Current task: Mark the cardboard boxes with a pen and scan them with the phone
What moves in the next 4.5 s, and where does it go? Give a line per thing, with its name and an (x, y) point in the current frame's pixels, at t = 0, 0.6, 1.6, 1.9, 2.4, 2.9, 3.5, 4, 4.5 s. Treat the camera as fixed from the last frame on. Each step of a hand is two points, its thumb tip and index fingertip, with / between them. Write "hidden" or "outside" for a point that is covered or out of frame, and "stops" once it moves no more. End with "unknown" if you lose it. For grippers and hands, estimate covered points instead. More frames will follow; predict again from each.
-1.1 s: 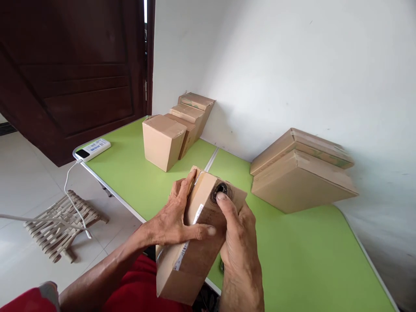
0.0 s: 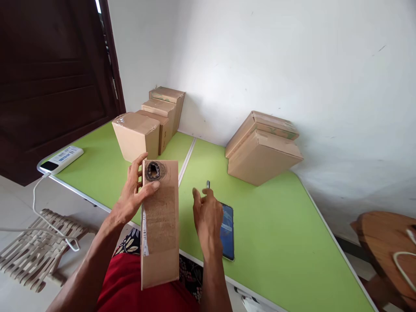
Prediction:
long cardboard box with white label: (160, 222) (162, 222) (170, 224) (170, 225) (166, 224) (163, 222) (166, 208) (171, 192) (170, 199)
pen: (208, 185) (250, 196) (234, 208) (244, 203) (249, 195) (197, 187) (199, 192) stops
smartphone: (226, 231) (226, 231) (226, 231) (226, 231) (226, 231) (226, 231) (217, 225) (219, 233) (210, 211)
left hand: (158, 179)/(148, 154) (167, 194)/(147, 154) (184, 205)/(160, 155) (184, 207)/(162, 156) (174, 199)/(156, 157) (164, 188)/(151, 158) (164, 185)/(147, 148) (181, 199)/(158, 146) (184, 201)/(167, 152)
right hand: (197, 189)/(196, 191) (221, 184)/(223, 190) (195, 190)/(195, 192) (210, 180)/(212, 185) (215, 172)/(214, 174) (196, 196)/(196, 194) (210, 230)/(230, 237) (215, 235)/(223, 233) (222, 218)/(214, 199)

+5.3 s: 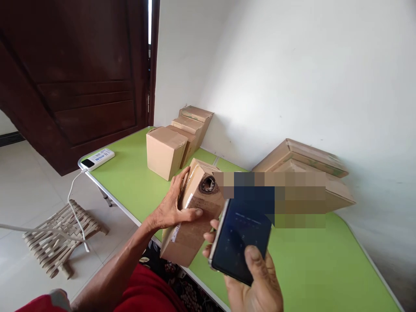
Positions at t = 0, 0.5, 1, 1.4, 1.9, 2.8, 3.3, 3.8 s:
long cardboard box with white label: (194, 213) (196, 211) (193, 209) (198, 213) (182, 222) (410, 273) (335, 210) (322, 209)
smartphone: (242, 234) (238, 242) stops
left hand: (203, 214)/(190, 167) (201, 208)/(189, 166) (198, 207)/(185, 167) (199, 207)/(178, 166) (108, 183)/(165, 178) (383, 282)/(329, 216) (304, 218)/(294, 193) (278, 211)/(260, 178)
right hand: (246, 240)/(232, 222) (238, 238)/(235, 240) (241, 250)/(246, 257) (216, 255)/(173, 252) (239, 235)/(231, 217) outside (337, 225)/(323, 219) (311, 235)/(337, 235)

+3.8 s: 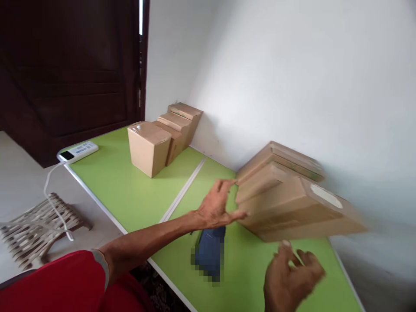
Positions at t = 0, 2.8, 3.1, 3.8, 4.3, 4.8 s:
cardboard box with torn corner: (149, 148) (166, 192) (154, 213) (140, 241) (144, 239) (147, 236)
pen: (197, 212) (197, 212) (197, 212) (197, 212) (197, 212) (200, 200)
left hand: (248, 210)/(235, 177) (150, 170)/(157, 168) (144, 192)/(154, 175) (158, 212)/(155, 207) (161, 207)/(158, 203) (161, 193)/(163, 192)
right hand: (276, 234)/(302, 235) (161, 229)/(174, 226) (189, 231)/(187, 222) (167, 228)/(162, 238) (195, 225)/(186, 226) (197, 206)/(196, 220)

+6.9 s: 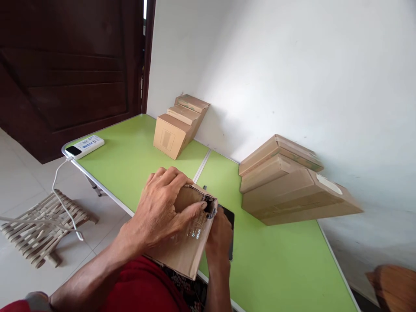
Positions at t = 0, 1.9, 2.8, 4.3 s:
cardboard box with torn corner: (183, 231) (183, 231) (186, 234) (333, 266)
smartphone: (228, 231) hidden (220, 222) (218, 218)
left hand: (199, 199)/(193, 191) (188, 196)/(195, 194) (187, 197)/(196, 191) (362, 311)/(313, 233)

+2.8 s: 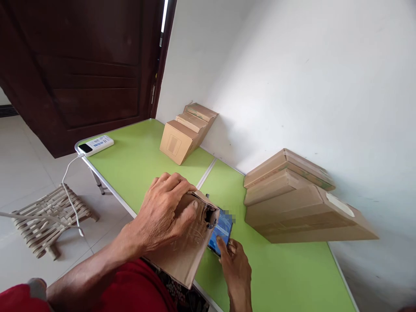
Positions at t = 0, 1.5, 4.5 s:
cardboard box with torn corner: (185, 238) (333, 290) (293, 241)
left hand: (190, 201)/(199, 196) outside/(320, 255) (180, 150)/(181, 155)

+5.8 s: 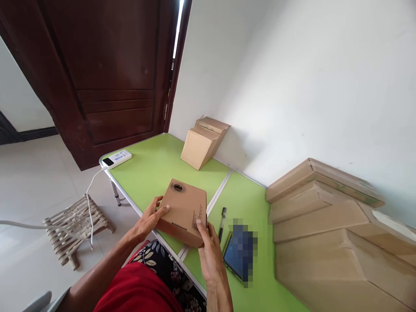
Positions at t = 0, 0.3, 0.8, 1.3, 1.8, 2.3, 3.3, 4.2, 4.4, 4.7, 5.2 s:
flat cardboard box with printed text: (183, 212) (195, 210) (199, 226) (205, 234) (194, 237) (177, 231) (187, 227) (192, 230) (191, 230) (190, 229) (194, 231)
pen: (222, 224) (222, 224) (222, 224) (222, 224) (222, 224) (222, 224) (251, 231) (217, 222) (232, 225) (222, 211) (233, 201)
left hand: (170, 203)/(168, 198) (169, 202)/(170, 207) (170, 212)/(177, 196) (189, 244)/(191, 197) (186, 229)/(180, 197) (172, 204)/(165, 188) (177, 209)/(170, 192) (182, 217)/(180, 195) stops
right hand: (203, 219)/(200, 215) (237, 225)/(217, 213) (226, 243)/(225, 220) (238, 235)/(229, 222) (204, 211)/(236, 217) (183, 203)/(213, 203) (228, 214)/(228, 216) (198, 210)/(197, 213) (209, 210)/(208, 216) (205, 199)/(204, 202) (224, 205)/(227, 214)

